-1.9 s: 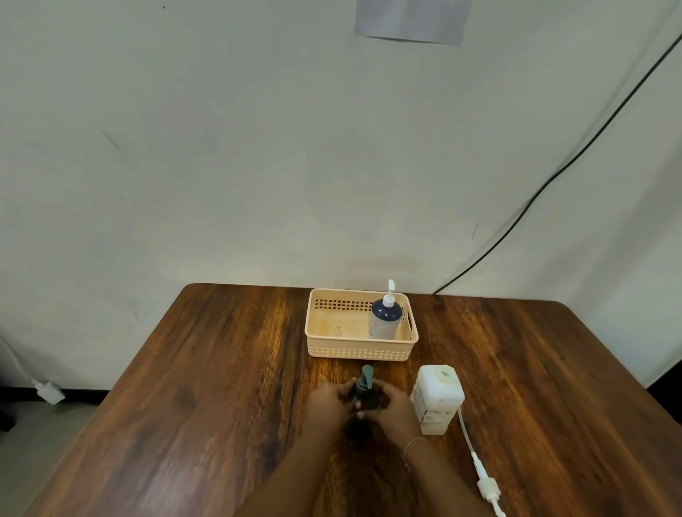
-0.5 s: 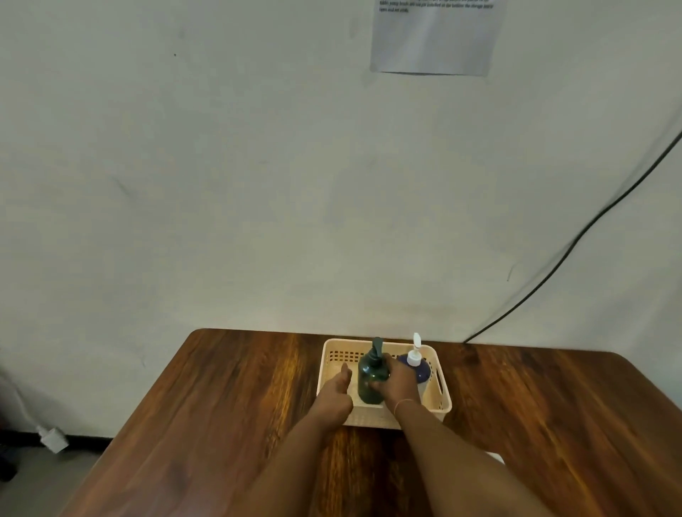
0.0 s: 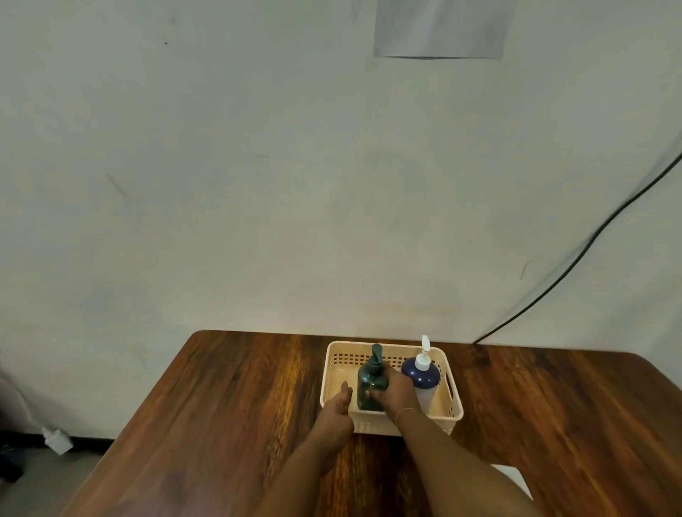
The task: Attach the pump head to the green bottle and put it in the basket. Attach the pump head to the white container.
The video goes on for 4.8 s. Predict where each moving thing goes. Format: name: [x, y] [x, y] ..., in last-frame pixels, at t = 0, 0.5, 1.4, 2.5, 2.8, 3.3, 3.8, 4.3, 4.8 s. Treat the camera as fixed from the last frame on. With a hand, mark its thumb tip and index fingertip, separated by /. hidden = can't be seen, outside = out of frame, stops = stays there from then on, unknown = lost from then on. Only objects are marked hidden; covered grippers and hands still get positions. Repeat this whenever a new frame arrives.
white rectangular container: [511, 482] [511, 482] [511, 482] [462, 509] [410, 505] [400, 504] [401, 512] [399, 504] [401, 502]
left hand: [356, 421]/[346, 384] [363, 423]/[360, 380] outside/[358, 475] outside/[442, 480] outside/[393, 480] outside/[385, 480] [416, 510]/[384, 448] [410, 504]/[384, 445] [409, 502]/[383, 441]
right hand: [370, 388]/[374, 371] [372, 391]/[380, 371] [378, 512]/[404, 468] outside/[481, 481] [404, 514]/[427, 475] outside/[425, 472] outside outside outside

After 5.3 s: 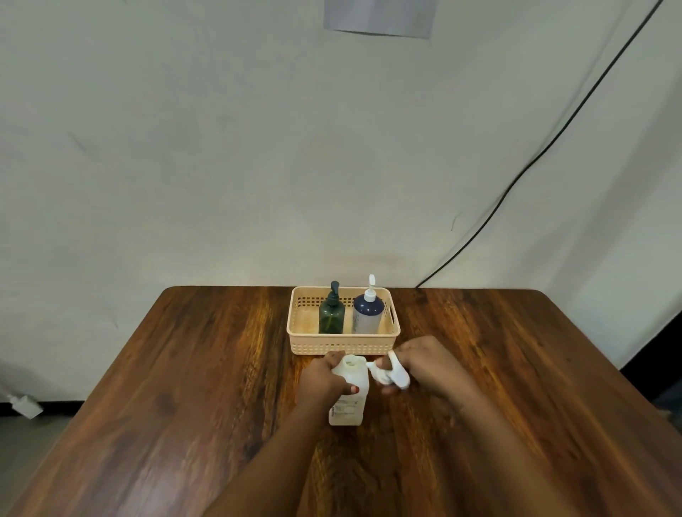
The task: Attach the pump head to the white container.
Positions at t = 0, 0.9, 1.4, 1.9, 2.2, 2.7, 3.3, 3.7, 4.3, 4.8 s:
white pump head with tube: [384, 374] [351, 351] stops
right hand: [384, 361]/[383, 369] [349, 368]/[352, 351] [349, 367]/[349, 347] [345, 368]/[347, 346] [340, 369]/[353, 356] [339, 369]/[352, 348] [344, 368]/[350, 351] [341, 374]/[352, 352] stops

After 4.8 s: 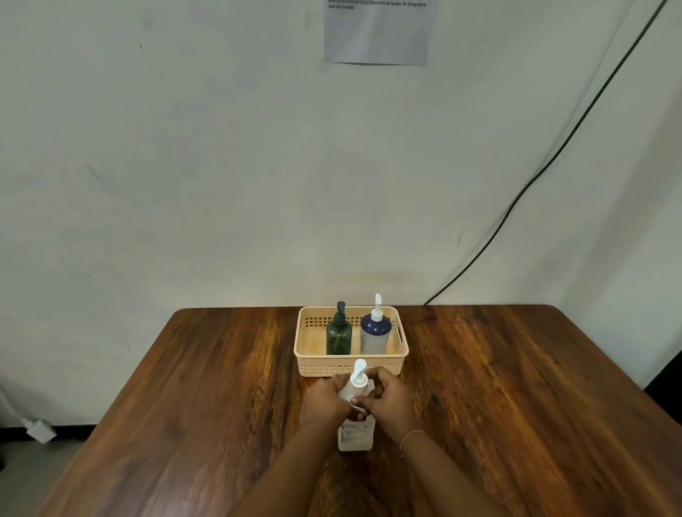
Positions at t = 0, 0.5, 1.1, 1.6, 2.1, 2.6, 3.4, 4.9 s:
white rectangular container: [357, 417] [357, 417] [358, 419] [357, 419] [357, 417] [358, 417] [359, 417] [421, 338]
white pump head with tube: [359, 375] [358, 375] [359, 376] [359, 376] [359, 375] [359, 373] [360, 373] [429, 305]
left hand: [362, 410]/[346, 372] [362, 411]/[349, 374] [362, 410]/[351, 375] [362, 411]/[351, 376] [365, 412]/[350, 373] [365, 411]/[351, 372] [365, 413]/[350, 373] [367, 383]/[368, 358]
right hand: [351, 399]/[358, 376] [352, 402]/[361, 370] [355, 405]/[370, 390] [355, 404]/[369, 388] [356, 399]/[362, 379] [353, 396]/[358, 375] [357, 401]/[373, 379] [407, 333]/[429, 319]

